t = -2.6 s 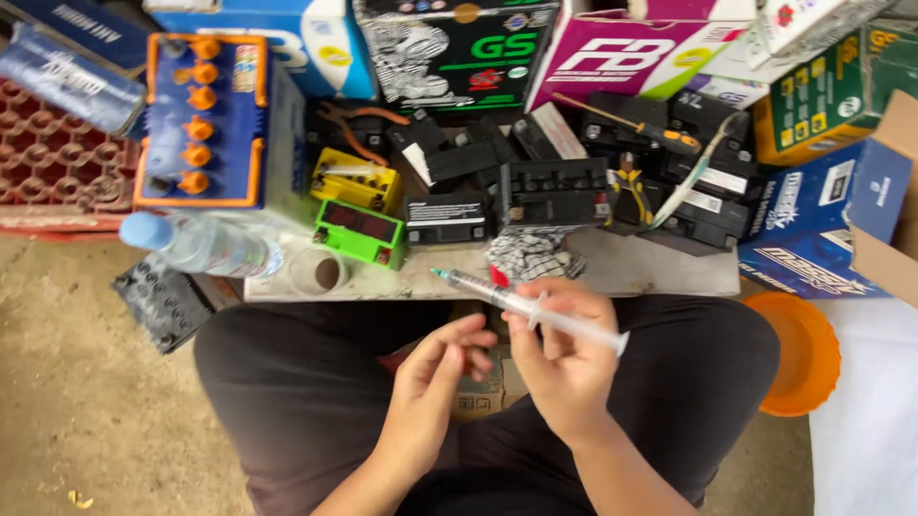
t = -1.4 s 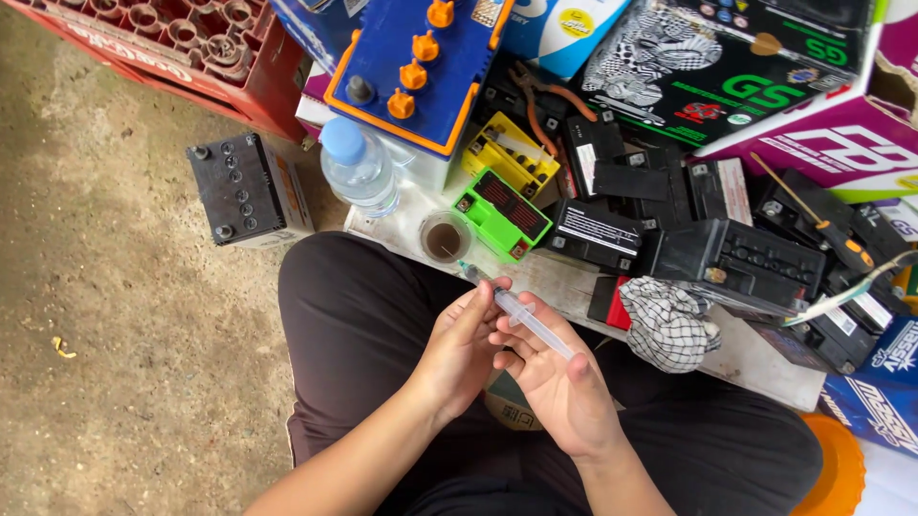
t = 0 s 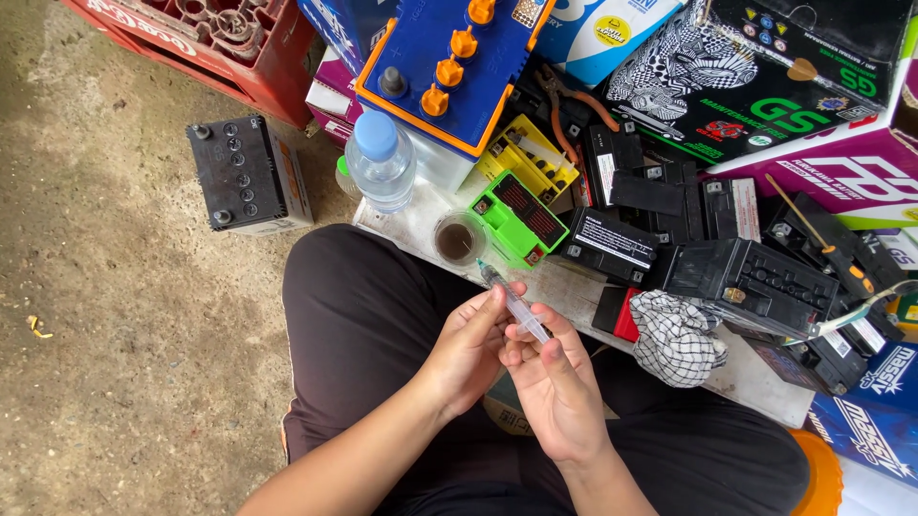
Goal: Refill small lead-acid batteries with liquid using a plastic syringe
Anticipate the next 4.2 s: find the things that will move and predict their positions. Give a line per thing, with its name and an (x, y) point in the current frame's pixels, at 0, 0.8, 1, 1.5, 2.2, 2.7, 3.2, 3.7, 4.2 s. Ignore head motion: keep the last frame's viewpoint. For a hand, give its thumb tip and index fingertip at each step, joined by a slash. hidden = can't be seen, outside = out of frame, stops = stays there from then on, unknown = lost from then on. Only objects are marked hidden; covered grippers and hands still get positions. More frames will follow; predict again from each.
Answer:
clear plastic syringe with needle: (518, 307) (516, 299) (517, 297) (546, 311) (778, 385) outside outside outside outside
left hand: (496, 291)/(529, 293) (501, 289)/(529, 288) (506, 294)/(531, 280) (550, 322)/(556, 302) (646, 398)/(662, 373) (742, 330)/(759, 302) (770, 282)/(773, 240) (745, 271)/(772, 226) (738, 271)/(767, 225)
right hand: (554, 344)/(535, 311) (540, 340)/(535, 308) (536, 340)/(538, 312) (570, 365)/(558, 330) (796, 456)/(832, 428) outside outside outside outside

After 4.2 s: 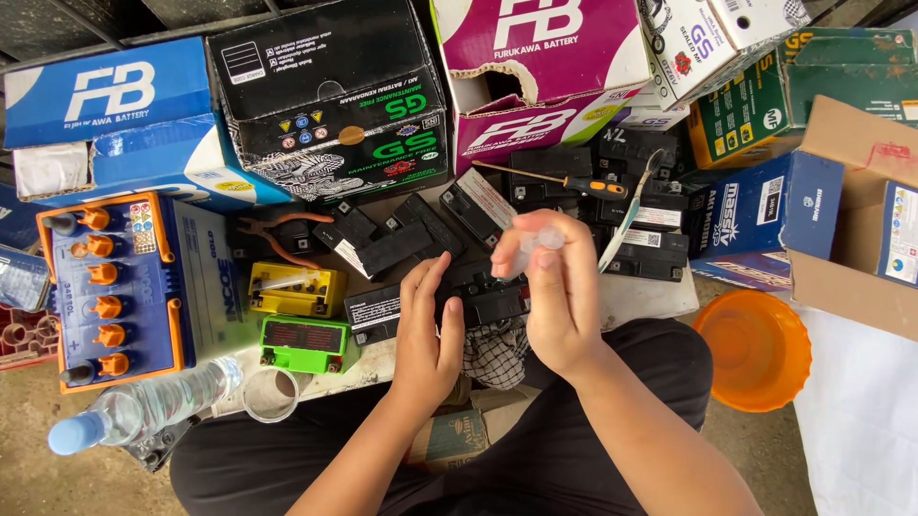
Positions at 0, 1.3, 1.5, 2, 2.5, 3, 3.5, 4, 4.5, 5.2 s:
clear plastic syringe with needle: (531, 249) (551, 290) (545, 295) (551, 293) (547, 293) (544, 290) (541, 281) (533, 278) (527, 267) (528, 259)
left hand: (453, 300)/(446, 253) (466, 272)/(490, 253) (474, 271)/(491, 253) (518, 299)/(534, 273) (515, 299)/(531, 278) (517, 300)/(532, 278) (510, 292)/(523, 271) (506, 289)/(520, 269) (503, 295)/(516, 261) (503, 290)/(513, 264)
right hand: (546, 251)/(516, 222) (570, 298)/(554, 261) (564, 303)/(551, 269) (566, 299)/(549, 271) (561, 299)/(545, 277) (554, 293)/(540, 271) (551, 288)/(538, 261) (542, 278)/(529, 251) (533, 279)/(524, 248) (528, 269)/(518, 243)

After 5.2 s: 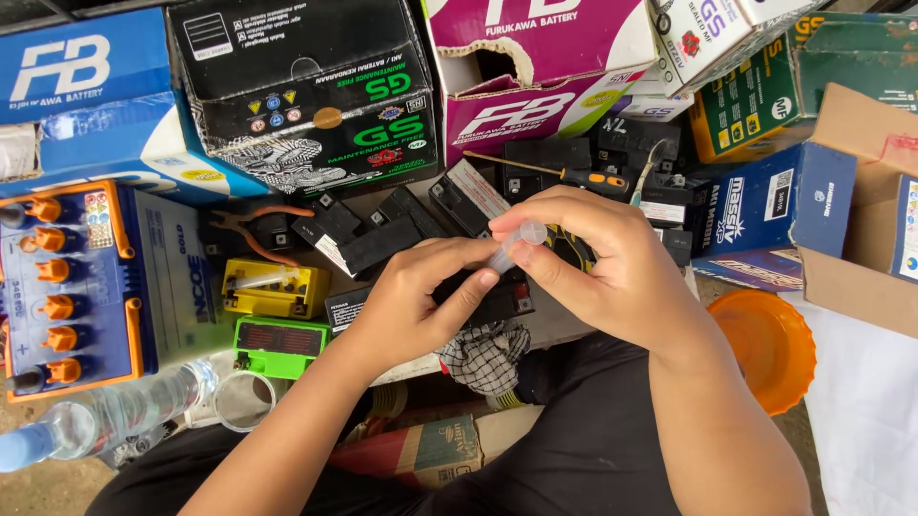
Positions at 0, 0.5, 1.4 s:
clear plastic syringe with needle: (515, 247) (516, 249) (533, 288)
left hand: (488, 281)/(499, 252) (487, 279)/(502, 256) (492, 301)/(515, 281)
right hand: (514, 257)/(503, 227) (517, 262)/(498, 235) (538, 309)/(515, 287)

